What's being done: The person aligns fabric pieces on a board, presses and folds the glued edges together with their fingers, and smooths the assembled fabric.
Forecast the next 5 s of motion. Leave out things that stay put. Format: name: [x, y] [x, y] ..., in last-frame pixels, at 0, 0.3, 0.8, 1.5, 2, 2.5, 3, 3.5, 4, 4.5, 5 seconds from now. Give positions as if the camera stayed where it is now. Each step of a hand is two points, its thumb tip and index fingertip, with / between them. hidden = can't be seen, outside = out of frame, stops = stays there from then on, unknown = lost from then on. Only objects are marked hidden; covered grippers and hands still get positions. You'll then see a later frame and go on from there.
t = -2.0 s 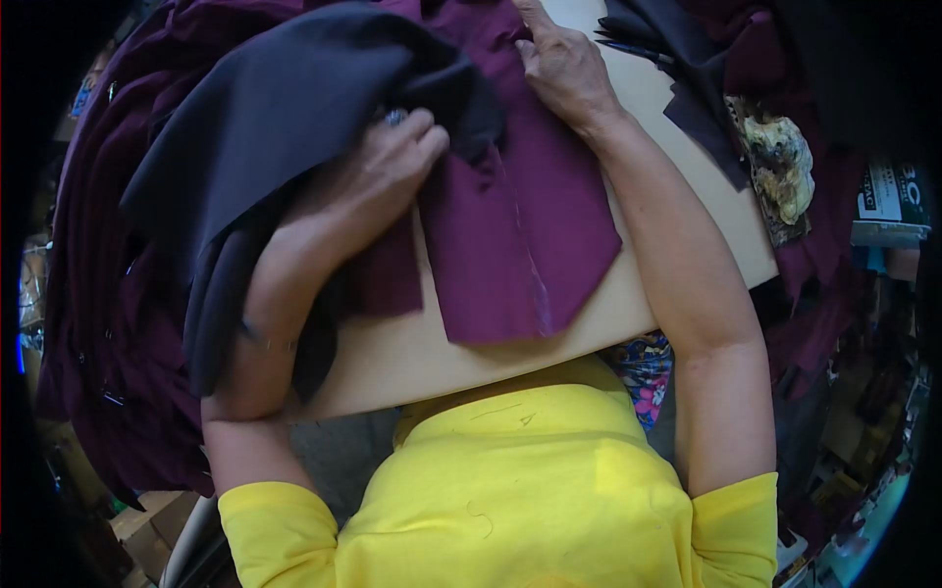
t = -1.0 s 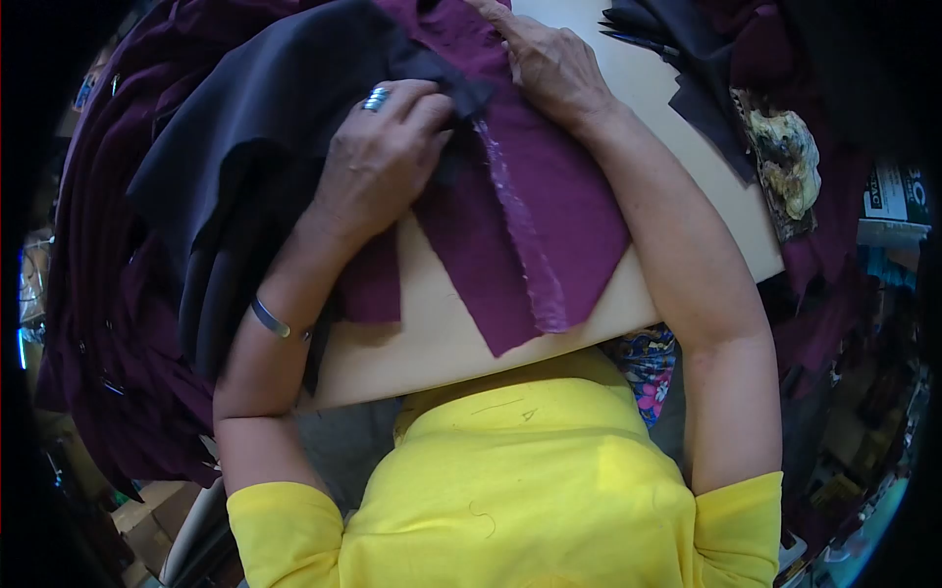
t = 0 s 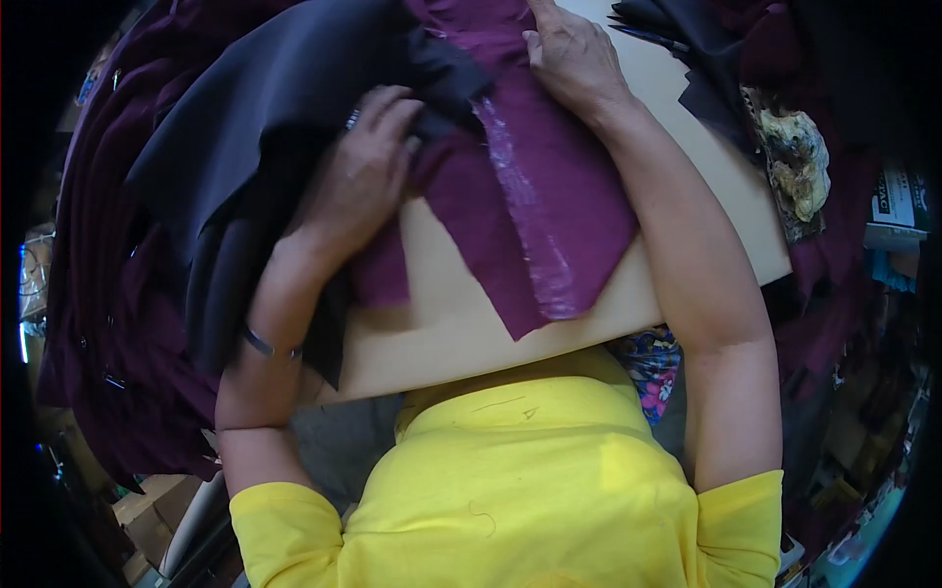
maroon garment piece with black lining: [442, 118] [434, 109] [433, 110] [439, 112] [457, 125] [469, 136] [421, 115] [438, 128] [452, 136] [460, 149] [466, 145]
left hand: [408, 143]/[420, 108] [369, 162]/[405, 107] [398, 92]/[399, 65] [359, 114]/[397, 89] [446, 117]/[444, 92] [482, 166]/[455, 82] [469, 201]/[503, 174] [485, 235]/[533, 221] [507, 247]/[548, 231] [508, 259]/[558, 235] [520, 290]/[577, 271]
right hand: [537, 26]/outside [536, 19]/outside [515, 17]/outside [536, 33]/outside [520, 46]/outside [544, 65]/outside [557, 70]/[540, 2] [598, 115]/[604, 40] [628, 202]/[642, 126] [630, 211]/[634, 140] [631, 211]/[630, 144]

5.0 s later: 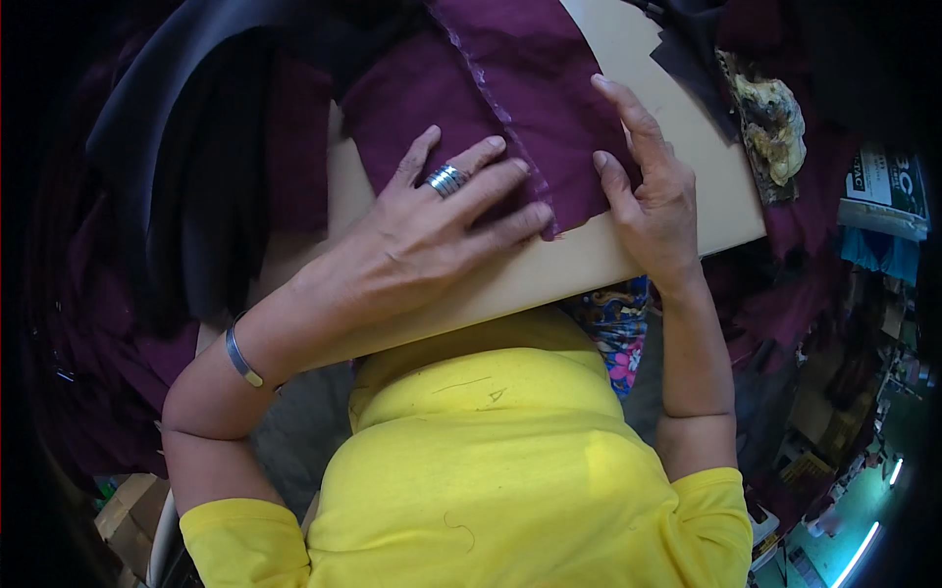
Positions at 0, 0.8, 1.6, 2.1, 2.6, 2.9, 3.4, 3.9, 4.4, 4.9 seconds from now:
maroon garment piece with black lining: [419, 81] [419, 72] [433, 45] [429, 57] [441, 57] [427, 59] [429, 41] [427, 27] [424, 19] [424, 9]
left hand: [476, 241]/[541, 219] [441, 187]/[534, 177] [415, 116]/[493, 89] [423, 150]/[503, 122] [434, 132]/[482, 94] [465, 179]/[499, 125] [453, 131]/[472, 95] [438, 94]/[474, 61] [433, 89]/[471, 57] [435, 77]/[464, 45]
right hand: [600, 156]/[602, 77] [584, 91]/[572, 9] [584, 83]/[565, 14] [581, 100]/[566, 17] [574, 57]/outside [560, 61]/outside [520, 216]/[519, 76] [539, 17]/outside [539, 20]/outside outside

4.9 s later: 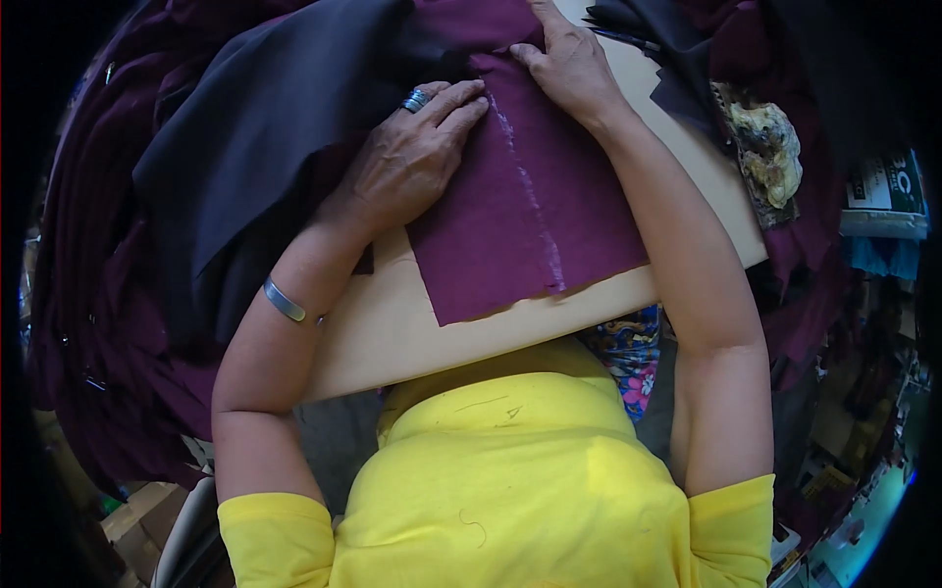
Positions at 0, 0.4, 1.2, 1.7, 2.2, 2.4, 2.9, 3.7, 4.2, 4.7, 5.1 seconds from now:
maroon garment piece with black lining: [442, 66] [442, 65] [425, 120] [431, 127] [442, 131] [441, 134] [462, 160] [453, 153] [453, 156] [448, 156] [443, 156]
left hand: [456, 132]/[480, 101] [462, 130]/[484, 99] [434, 37]/[436, 27] [466, 51]/[452, 37] [467, 58]/[451, 40] [466, 65]/[452, 46] [488, 121]/[460, 41] [469, 110]/[462, 41] [490, 120]/[456, 41] [474, 112]/[459, 43] [463, 121]/[453, 44]
right hand: [528, 42]/outside [531, 42]/outside [498, 126]/[468, 97] [489, 126]/[463, 89] [536, 238]/[493, 215] [527, 259]/[475, 237] [548, 335]/[532, 316] [680, 300]/[699, 262] [765, 288]/[776, 263] [516, 87]/[469, 69] [522, 107]/[479, 101]

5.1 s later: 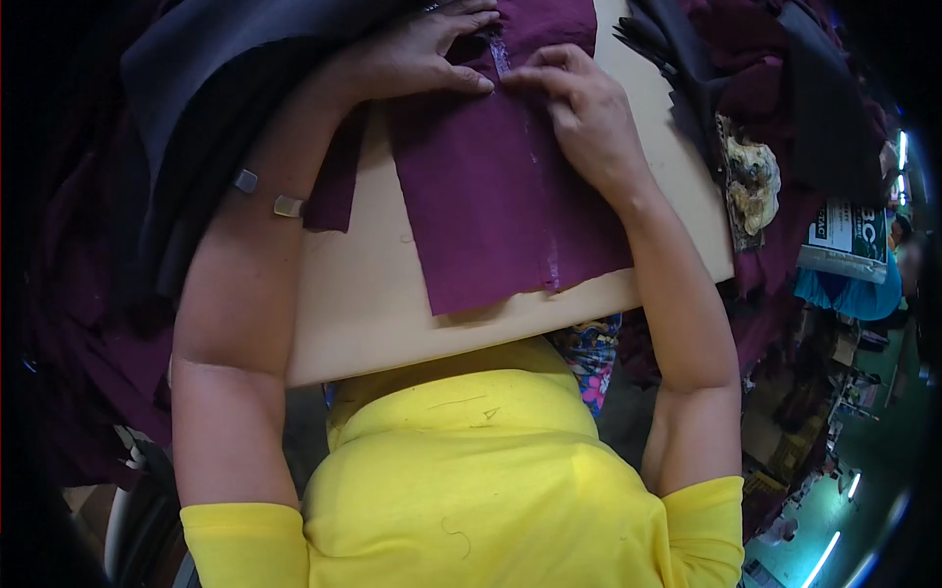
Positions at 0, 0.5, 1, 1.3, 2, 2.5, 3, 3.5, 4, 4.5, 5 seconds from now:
right hand: [552, 94]/[510, 78] [560, 177]/[531, 156] [566, 214]/[532, 173] [565, 282]/[543, 239] [683, 316]/[677, 289] [655, 299]/[659, 273] [745, 274]/[759, 255] [528, 70]/[492, 32] [532, 68]/[491, 40] [551, 123]/[505, 106] [551, 230]/[529, 200]

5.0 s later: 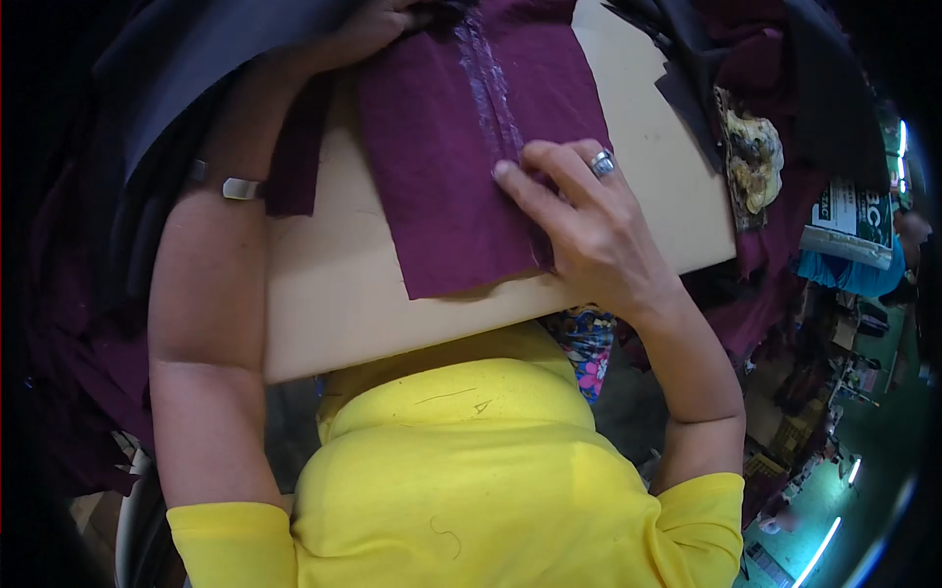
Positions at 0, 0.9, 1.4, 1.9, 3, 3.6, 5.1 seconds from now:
maroon garment piece with black lining: hidden [419, 100] [413, 100] [422, 93] [411, 105] [408, 88] [355, 32]
right hand: [536, 208]/[510, 176] [657, 290]/[661, 261] [657, 283]/[668, 253] [727, 264]/[745, 236] [567, 274]/[530, 275] [522, 86]/[467, 62] [572, 56]/outside

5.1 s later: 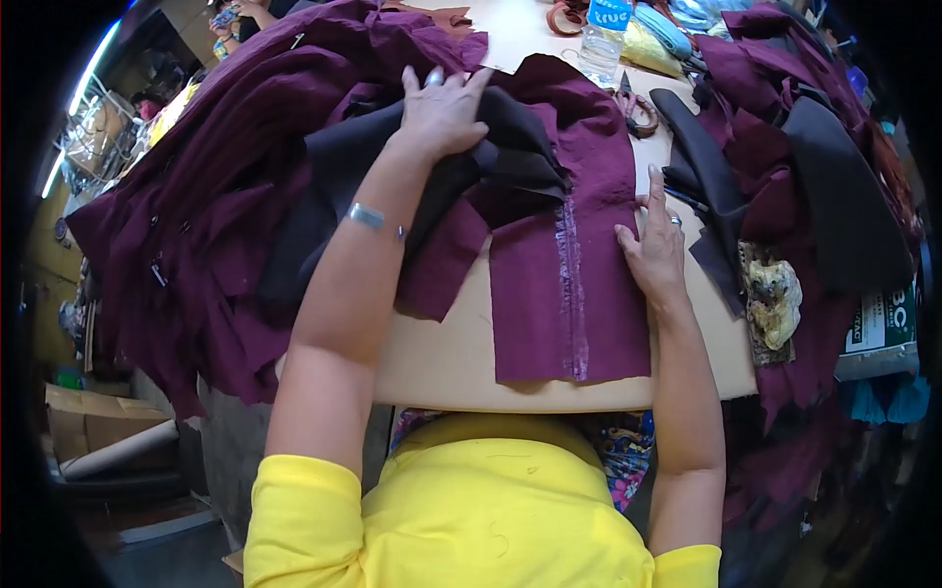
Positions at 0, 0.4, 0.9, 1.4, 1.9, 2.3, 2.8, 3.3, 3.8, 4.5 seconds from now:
maroon garment piece with black lining: [493, 198] [507, 262] [515, 278] [535, 283] [537, 220] [537, 163] [535, 144] [594, 145] [571, 146] [532, 166]
pad with lump of dried glue: [773, 300] [773, 300] [773, 300] [773, 300] [773, 300] [773, 300] [773, 300] [773, 300] [801, 319] [710, 423]
left hand: [479, 123]/[486, 68] [506, 220]/[506, 165] [435, 203]/[427, 159] [441, 185]/[449, 167] [373, 89]/[384, 80] [468, 189]/[465, 189] [553, 225]/[578, 217] [611, 193]/[613, 180] [606, 193]/[606, 182] [605, 193]/[606, 180]
right hand: [627, 231]/[655, 165] [652, 219]/[693, 162] [661, 216]/[688, 163] [658, 222]/[681, 164] [692, 199]/[734, 160] [777, 208]/[810, 203] [669, 230]/[678, 176] [754, 369]/[799, 356] [800, 334]/[844, 316] [700, 413]/[743, 402]

